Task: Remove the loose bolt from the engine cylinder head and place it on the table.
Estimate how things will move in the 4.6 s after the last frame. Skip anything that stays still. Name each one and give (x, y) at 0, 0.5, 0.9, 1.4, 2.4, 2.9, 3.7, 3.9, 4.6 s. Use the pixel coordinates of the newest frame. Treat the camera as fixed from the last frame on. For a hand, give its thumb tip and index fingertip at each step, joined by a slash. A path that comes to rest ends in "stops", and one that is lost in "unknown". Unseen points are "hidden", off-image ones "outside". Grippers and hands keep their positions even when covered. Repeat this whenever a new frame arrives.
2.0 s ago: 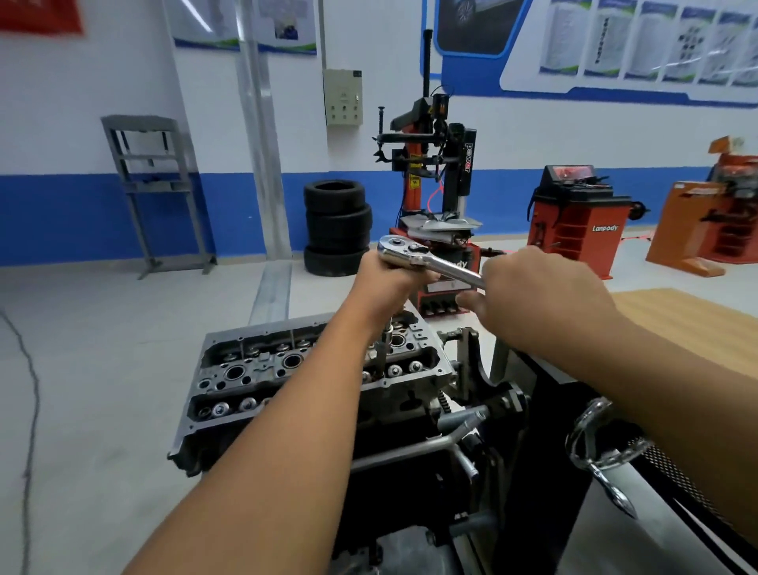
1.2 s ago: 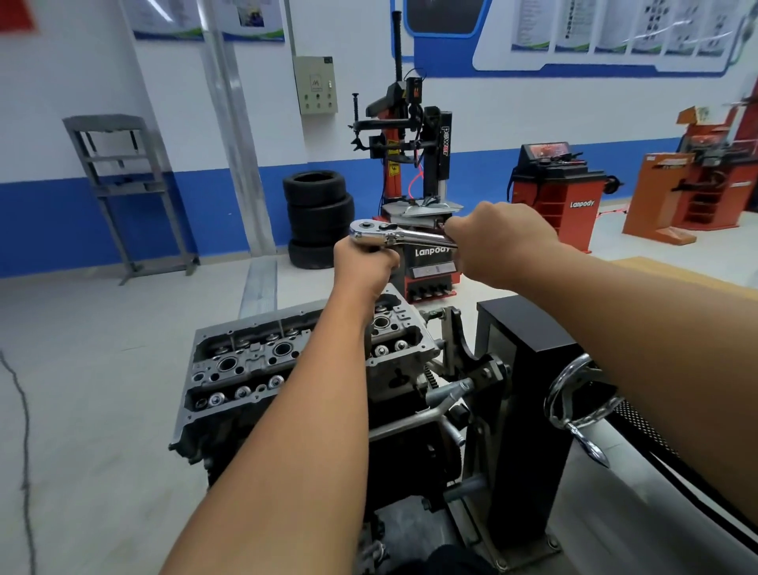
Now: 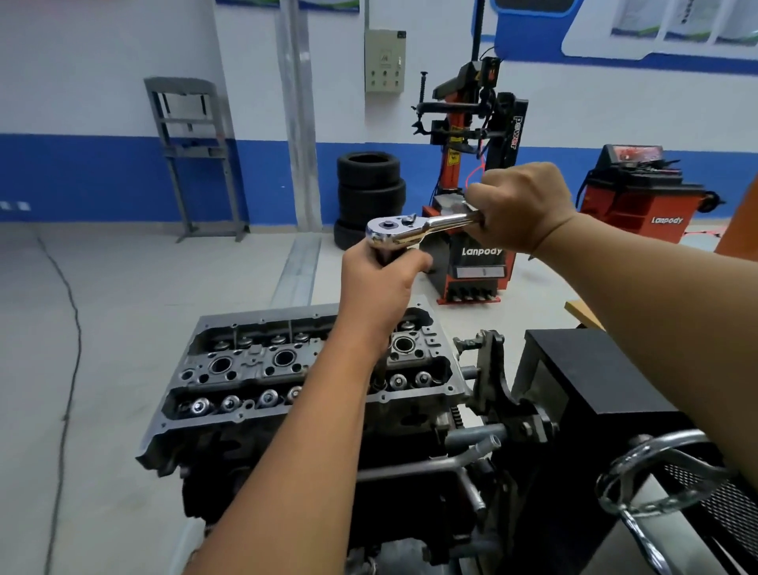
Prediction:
ratchet wrench with red and black handle: (450, 222) (356, 223) (423, 232) (412, 261) (596, 233) (580, 346) (588, 348) stops
steel socket extension bar with bit: (386, 258) (357, 274) (369, 270) (388, 281) (390, 268) (392, 262) (368, 306) (381, 306) (381, 288)
left hand: (426, 260)/(425, 254) (393, 255)/(377, 286) (405, 266)/(397, 284) (422, 277)/(428, 292) (424, 272)/(409, 286) (425, 263)/(408, 280) (359, 317)/(380, 310) (384, 318)/(387, 310) (388, 336)/(384, 314)
right hand: (465, 192)/(492, 209) (334, 174)/(349, 197) (425, 220)/(447, 226) (416, 280)/(414, 254) (545, 194)/(550, 153) (583, 356)/(583, 349) (502, 328)/(498, 332) (398, 317)/(397, 301) (376, 308)/(367, 304)

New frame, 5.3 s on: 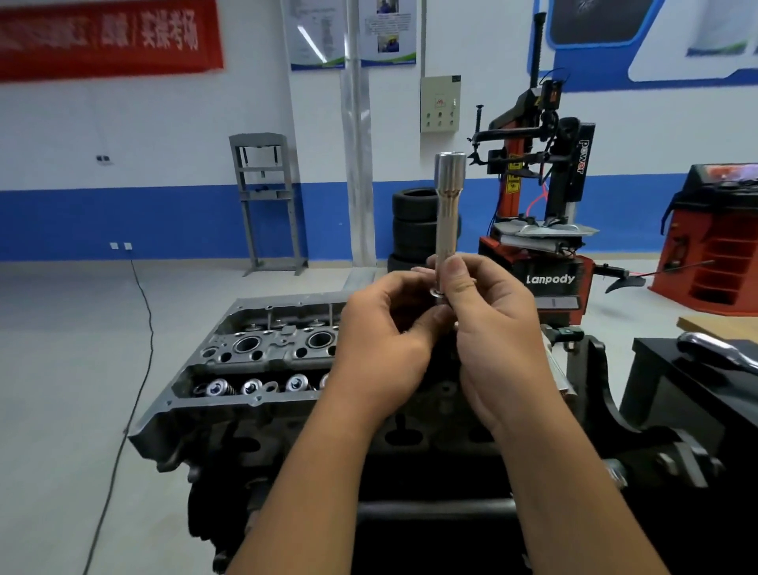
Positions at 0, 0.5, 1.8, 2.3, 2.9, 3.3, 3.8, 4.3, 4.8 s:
steel socket extension bar with bit: (445, 243) (444, 244) (427, 243) (432, 243) (440, 239) (438, 238) (438, 238) (432, 238) (423, 241)
left hand: (446, 311)/(448, 285) (445, 308)/(441, 287) (440, 309)/(447, 284) (436, 306)/(444, 281) (439, 304)/(441, 270) (438, 305)/(443, 269) (439, 304)/(438, 273) (444, 303)/(428, 276) (439, 304)/(429, 283)
right hand: (442, 256)/(429, 265) (433, 265)/(432, 271) (420, 272)/(427, 277) (419, 271)/(426, 275) (437, 260)/(425, 267) (433, 263)/(422, 270) (433, 261)/(425, 268) (423, 264)/(432, 271) (414, 270)/(431, 276)

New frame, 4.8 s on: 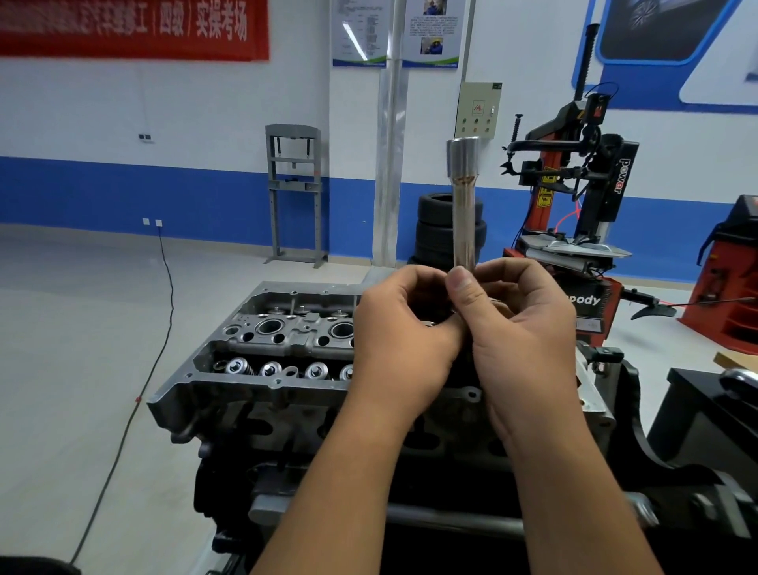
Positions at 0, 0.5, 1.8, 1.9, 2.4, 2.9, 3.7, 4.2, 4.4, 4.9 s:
steel socket extension bar with bit: (464, 237) (481, 237) (468, 239) (469, 235) (480, 235) (484, 235) (473, 234) (477, 233) (484, 233) (485, 232)
left hand: (473, 305)/(465, 282) (474, 306)/(471, 284) (472, 302)/(477, 273) (476, 305)/(471, 275) (478, 304)/(468, 280) (480, 302)/(468, 274) (484, 310)/(457, 295) (480, 307)/(464, 286) (477, 308)/(480, 276) (480, 314)/(477, 287)
right hand: (453, 266)/(470, 274) (462, 263)/(476, 268) (479, 255)/(471, 261) (464, 258)/(469, 263) (460, 261)/(471, 264) (471, 260)/(472, 265) (470, 256)/(472, 268) (470, 261)/(461, 268) (478, 255)/(476, 262) (470, 256)/(473, 264)

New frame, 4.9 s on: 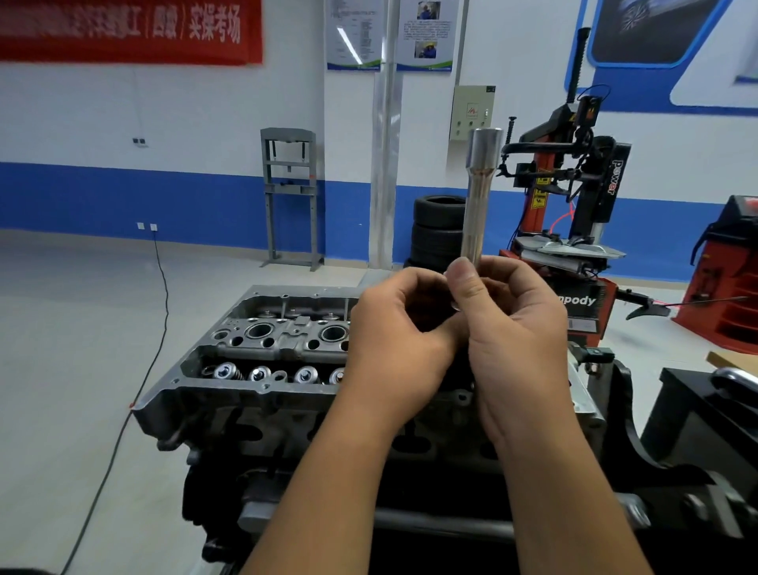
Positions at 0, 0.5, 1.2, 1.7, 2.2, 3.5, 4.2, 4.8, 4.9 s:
steel socket extension bar with bit: (473, 234) (481, 234) (460, 232) (468, 232) (472, 231) (462, 218) (481, 220) (472, 230) (481, 220)
left hand: (469, 316)/(466, 289) (468, 311)/(459, 285) (466, 308)/(455, 286) (465, 305)/(457, 285) (465, 304)/(459, 288) (467, 297)/(480, 281) (466, 308)/(476, 282) (463, 299)/(484, 280) (470, 309)/(473, 287)
right hand: (457, 258)/(460, 266) (459, 260)/(467, 267) (456, 261)/(459, 269) (456, 260)/(467, 269) (460, 264)/(459, 271) (466, 230)/(434, 258) (472, 236)/(453, 257) (484, 234)/(441, 261) (476, 237)/(452, 253)

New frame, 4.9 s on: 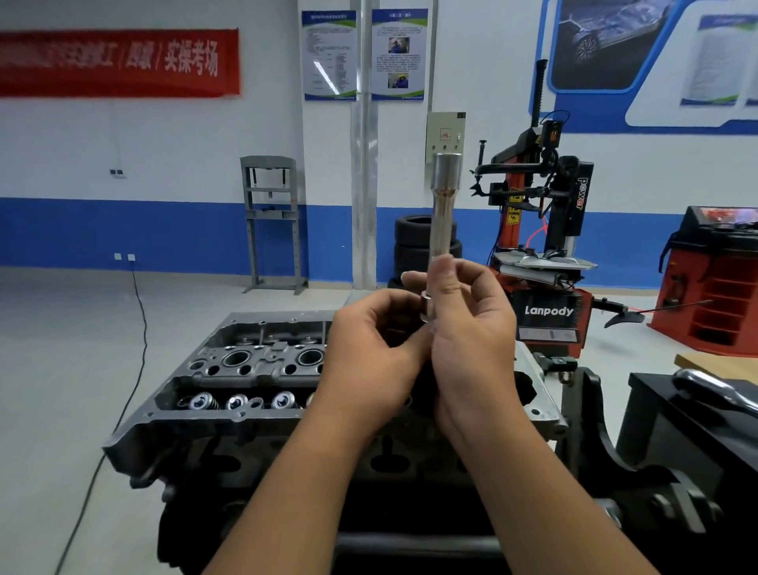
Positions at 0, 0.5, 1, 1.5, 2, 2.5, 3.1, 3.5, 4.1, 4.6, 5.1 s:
steel socket extension bar with bit: (441, 243) (443, 243) (437, 247) (443, 243) (430, 249) (441, 247) (436, 243) (433, 245) (413, 251) (426, 249) (438, 243)
left hand: (438, 326)/(439, 305) (438, 320)/(448, 298) (432, 317)/(450, 295) (442, 328)/(433, 299) (442, 321)/(456, 292) (436, 320)/(448, 298) (437, 322)/(430, 300) (433, 323)/(429, 305) (425, 315)/(452, 302) (429, 316)/(439, 289) (434, 325)/(444, 294)
right hand: (434, 259)/(416, 275) (437, 258)/(416, 274) (448, 255)/(407, 277) (429, 260)/(420, 278) (446, 253)/(409, 277) (453, 259)/(413, 280) (424, 270)/(420, 278) (412, 271)/(414, 282) (432, 264)/(410, 280) stops

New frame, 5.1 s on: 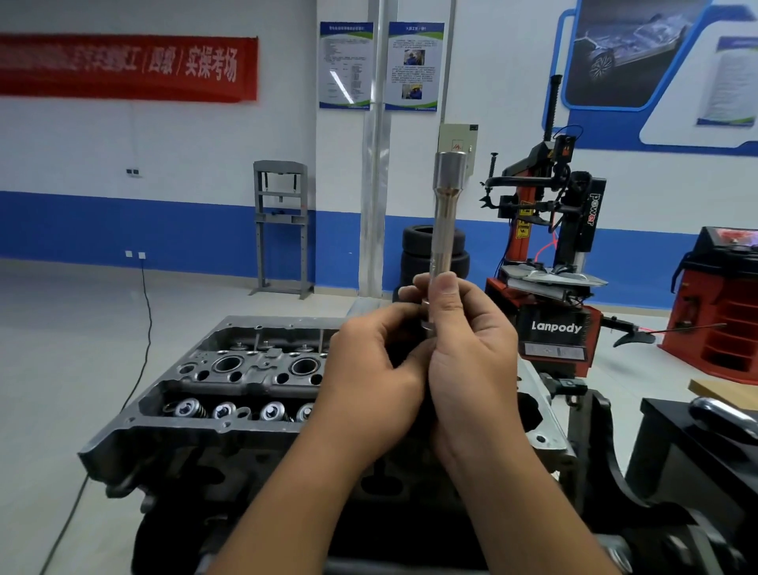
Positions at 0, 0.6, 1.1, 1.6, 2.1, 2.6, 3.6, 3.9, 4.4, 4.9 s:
steel socket extension bar with bit: (442, 253) (448, 250) (448, 252) (448, 254) (432, 260) (427, 260) (447, 257) (451, 256) (452, 253) (444, 254)
left hand: (435, 339)/(447, 307) (444, 342)/(439, 323) (442, 340)/(448, 313) (441, 344)/(460, 313) (433, 348)/(443, 313) (434, 340)/(438, 313) (442, 340)/(447, 317) (438, 337)/(457, 316) (443, 344)/(442, 318) (444, 344)/(452, 314)
right hand: (436, 278)/(412, 285) (433, 271)/(425, 286) (432, 273)/(427, 288) (450, 271)/(420, 286) (448, 272)/(418, 289) (438, 276)/(404, 298) (451, 264)/(420, 286) (456, 268)/(418, 293) (443, 272)/(426, 285) (448, 271)/(415, 288)

